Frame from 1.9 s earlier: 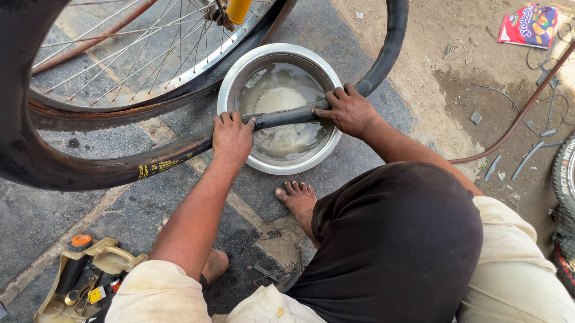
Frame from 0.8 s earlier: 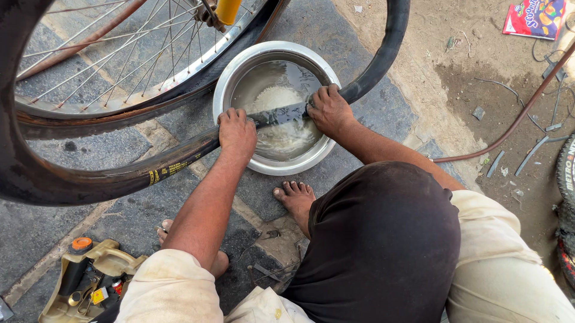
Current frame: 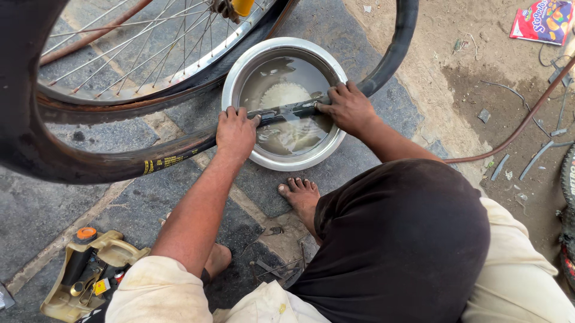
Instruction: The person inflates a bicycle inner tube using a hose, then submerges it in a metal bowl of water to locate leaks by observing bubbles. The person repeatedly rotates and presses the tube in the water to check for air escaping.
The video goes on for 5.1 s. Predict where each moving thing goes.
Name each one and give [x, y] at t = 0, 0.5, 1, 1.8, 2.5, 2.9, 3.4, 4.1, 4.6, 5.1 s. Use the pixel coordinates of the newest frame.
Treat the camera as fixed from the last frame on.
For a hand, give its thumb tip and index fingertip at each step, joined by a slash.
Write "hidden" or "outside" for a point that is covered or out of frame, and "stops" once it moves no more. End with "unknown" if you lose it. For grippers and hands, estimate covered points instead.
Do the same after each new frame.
black bicycle inner tube: [283, 114] [282, 127] [284, 118] [286, 115] [286, 115] [286, 116] [284, 117] [290, 122] [289, 130] [303, 123]
left hand: [251, 126]/[254, 121] [234, 148]/[258, 131] [252, 123]/[249, 125] [256, 138]/[246, 125] [254, 149]/[244, 127] [254, 139]/[249, 121] [258, 144]/[257, 116] [289, 139]/[270, 137] [305, 139]/[283, 136] [308, 142]/[285, 133]
right hand: [329, 112]/[320, 106] [373, 95]/[349, 89] [340, 111]/[317, 106] [326, 114]/[316, 101] [325, 115]/[315, 100] [325, 115]/[314, 102] [335, 107]/[311, 104] [312, 123]/[306, 94] [305, 118]/[295, 97] [321, 121]/[309, 90]

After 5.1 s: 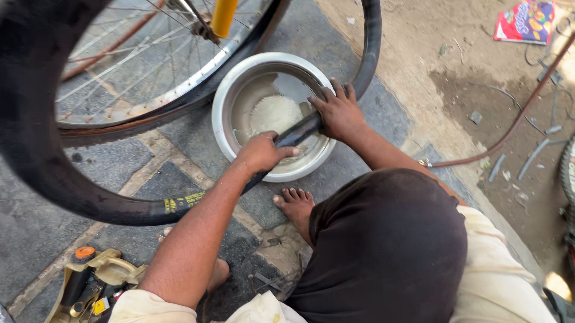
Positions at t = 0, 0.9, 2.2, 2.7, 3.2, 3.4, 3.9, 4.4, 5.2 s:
black bicycle inner tube: [295, 134] [282, 131] [277, 128] [277, 128] [277, 132] [284, 130] [273, 137] [274, 140] [279, 135]
left hand: [300, 153]/[278, 144] [264, 157]/[249, 138] [251, 150]/[255, 134] [252, 150]/[255, 135] [249, 157]/[253, 130] [268, 156]/[253, 133] [279, 152]/[255, 143] [284, 156]/[259, 147] [273, 156]/[252, 143]
right hand: [312, 131]/[299, 102] [327, 125]/[318, 110] [316, 120]/[312, 107] [316, 121]/[312, 108] [318, 116]/[310, 108] [320, 116]/[312, 107] [291, 147]/[289, 134] [291, 145]/[293, 136] [303, 138]/[307, 120]

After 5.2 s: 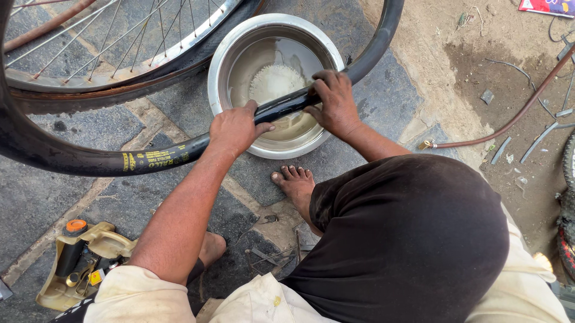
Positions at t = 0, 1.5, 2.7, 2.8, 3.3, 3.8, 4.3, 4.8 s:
black bicycle inner tube: [280, 108] [271, 101] [277, 103] [277, 103] [271, 113] [252, 131] [248, 140] [243, 137]
left hand: [273, 130]/[251, 116] [250, 130]/[252, 118] [261, 142]/[256, 124] [262, 139]/[256, 123] [244, 149]/[253, 124] [239, 154]/[249, 133] [225, 150]/[234, 142] [201, 159]/[207, 124]
right hand: [306, 112]/[312, 91] [326, 77]/[313, 71] [328, 80]/[323, 71] [327, 80]/[323, 71] [330, 58]/[320, 53] outside outside [294, 121]/[290, 97]

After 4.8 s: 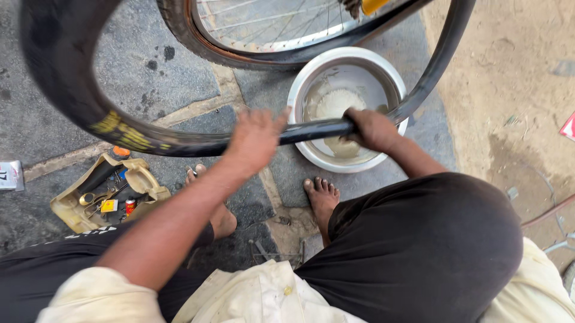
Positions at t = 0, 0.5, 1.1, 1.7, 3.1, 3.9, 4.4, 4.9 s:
black bicycle inner tube: [301, 133] [276, 127] [284, 111] [308, 85] [315, 138] [292, 115] [286, 114] [278, 100]
left hand: [265, 134]/[282, 109] [189, 115]/[189, 93] [186, 127]/[181, 90] [190, 99]/[166, 66] [283, 146]/[304, 129] [244, 118]/[264, 104] [236, 112]/[253, 96] [227, 103]/[241, 86]
right hand: [345, 138]/[349, 119] [376, 133]/[382, 109] [398, 128]/[402, 106] [412, 120]/[415, 112] outside outside unknown

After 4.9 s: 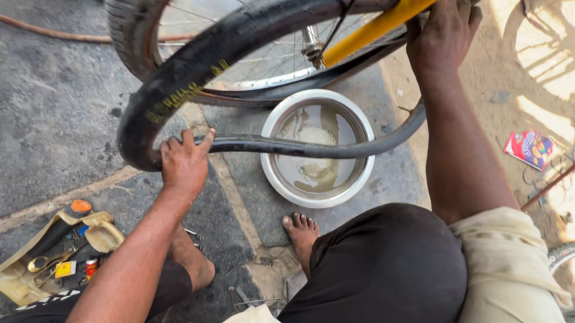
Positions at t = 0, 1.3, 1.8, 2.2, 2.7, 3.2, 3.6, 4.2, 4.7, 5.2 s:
black bicycle inner tube: [252, 144] [311, 157] [310, 159] [311, 158] [311, 158] [301, 165] [303, 182] [308, 165] stops
left hand: [199, 150]/[213, 133] [280, 163]/[282, 152] [281, 169]/[277, 156] [278, 171]/[277, 156] [275, 176]/[276, 157] [263, 181]/[276, 164] [274, 202]/[298, 183] [289, 182]/[288, 177] [291, 192]/[287, 176] [292, 193]/[287, 175]

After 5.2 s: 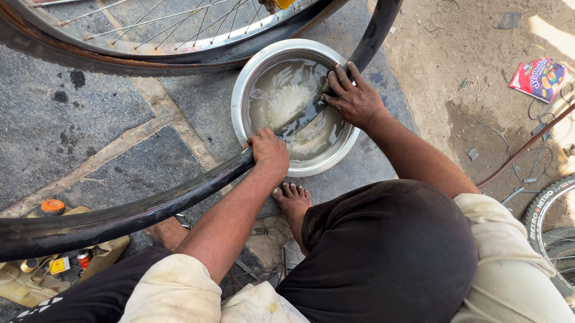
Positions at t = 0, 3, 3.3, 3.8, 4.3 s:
black bicycle inner tube: [293, 126] [268, 161] [271, 153] [281, 137] [282, 135]
left hand: [275, 161]/[268, 142] [218, 212]/[239, 178] [245, 188]/[260, 164] [266, 175]/[267, 154] [272, 178]/[268, 152]

